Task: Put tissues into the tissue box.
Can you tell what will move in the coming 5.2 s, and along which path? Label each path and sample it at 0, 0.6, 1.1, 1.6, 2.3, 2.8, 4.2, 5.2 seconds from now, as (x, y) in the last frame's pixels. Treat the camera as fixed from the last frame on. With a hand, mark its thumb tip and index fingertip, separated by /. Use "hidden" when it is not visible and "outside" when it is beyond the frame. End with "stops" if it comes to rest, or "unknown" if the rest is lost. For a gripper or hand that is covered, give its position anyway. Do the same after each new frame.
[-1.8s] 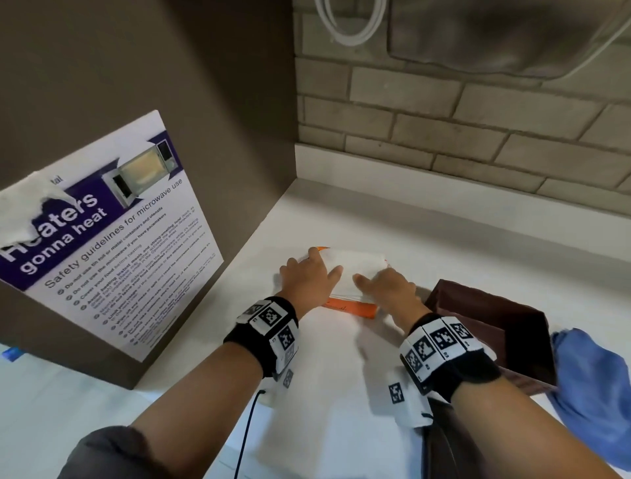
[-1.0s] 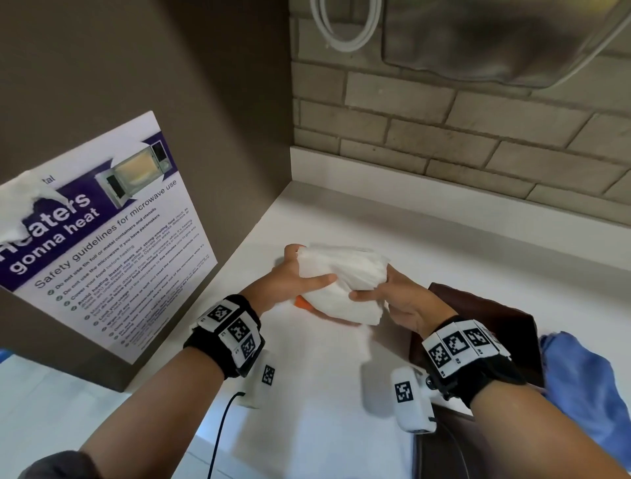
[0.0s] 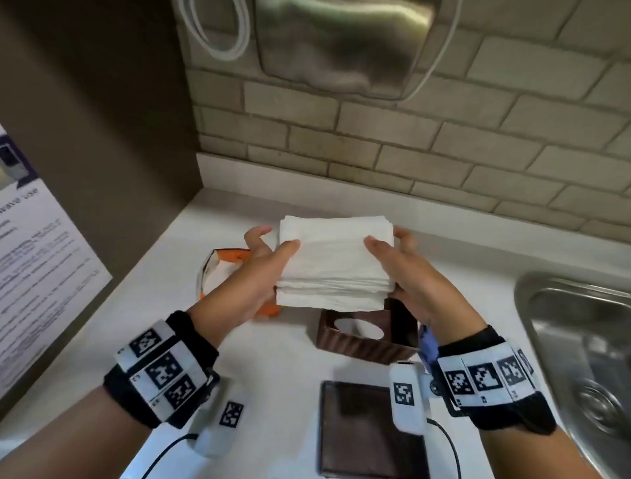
stack of white tissues: (334, 261) (399, 303) (388, 303) (386, 311) (339, 295) stops
stack of white tissues: (221, 276) (221, 276) (221, 276) (221, 276) (221, 276) (248, 277) (282, 240) (398, 288)
left hand: (293, 239)/(274, 229) (355, 291)/(344, 276) (355, 309)/(349, 293) (362, 300)/(359, 281) (229, 267)/(227, 274) (246, 281)/(215, 274) (260, 234)/(267, 224) (371, 263)/(364, 255)
right hand: (367, 236)/(383, 226) (407, 292)/(424, 287) (393, 307)/(399, 300) (380, 320)/(369, 275) (274, 290)/(264, 278) (261, 299)/(263, 314) (317, 230)/(316, 218) (422, 277)/(445, 246)

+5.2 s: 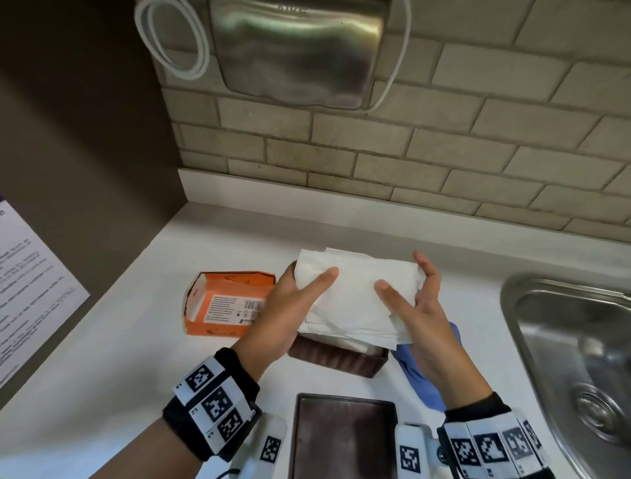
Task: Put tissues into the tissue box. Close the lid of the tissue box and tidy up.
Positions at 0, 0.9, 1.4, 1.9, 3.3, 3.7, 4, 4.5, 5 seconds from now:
stack of white tissues: (355, 296) (346, 304) (353, 294) (344, 318) (348, 315) stops
flat brown tissue box lid: (344, 438) (344, 438) (344, 438) (344, 438) (344, 438) (344, 438) (349, 449) (363, 373) (364, 304)
left hand: (334, 271)/(330, 263) (318, 272)/(305, 268) (326, 268)/(330, 274) (325, 294)/(310, 291) (325, 315)/(331, 293) (323, 393)/(335, 388) outside/(303, 478) (321, 355)/(325, 343) (325, 284)/(322, 272)
right hand: (385, 283)/(409, 251) (384, 279)/(379, 285) (375, 294)/(376, 289) (362, 322)/(374, 323) (370, 333)/(373, 318) outside/(387, 468) outside (429, 375)/(426, 349) (401, 297)/(404, 294)

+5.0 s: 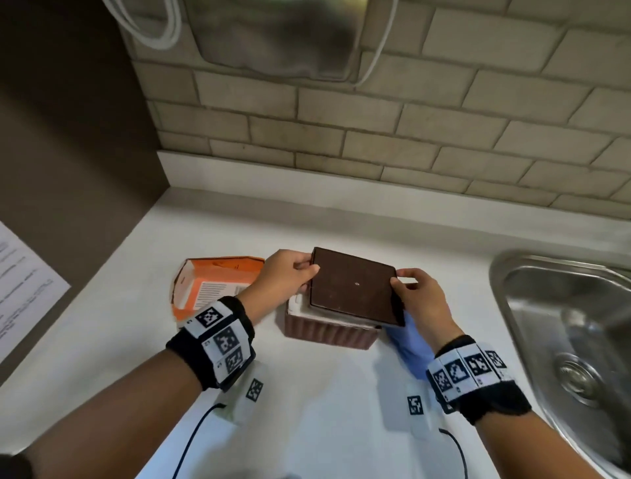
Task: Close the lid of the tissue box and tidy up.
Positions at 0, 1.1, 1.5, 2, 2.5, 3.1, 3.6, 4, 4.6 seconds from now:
brown woven tissue box: (332, 322) (332, 322) (332, 322) (332, 322) (333, 310) (335, 320) (329, 290) (330, 321) (334, 300)
flat brown tissue box lid: (356, 285) (336, 290) (334, 290) (334, 291) (336, 290) (337, 297) (336, 311) hidden hidden
left hand: (316, 266)/(312, 255) (295, 266)/(295, 253) (295, 279)/(297, 248) (328, 285)/(323, 257) (319, 282)/(313, 283) (323, 291)/(313, 290) (268, 243)/(312, 259) (300, 260)/(316, 282) (299, 285)/(298, 274)
right hand: (393, 277)/(396, 274) (379, 277)/(374, 268) (363, 282)/(366, 262) (341, 285)/(353, 256) (357, 290)/(357, 303) (359, 298)/(358, 301) (367, 318)/(393, 269) (375, 347)/(347, 338) (375, 293)/(356, 284)

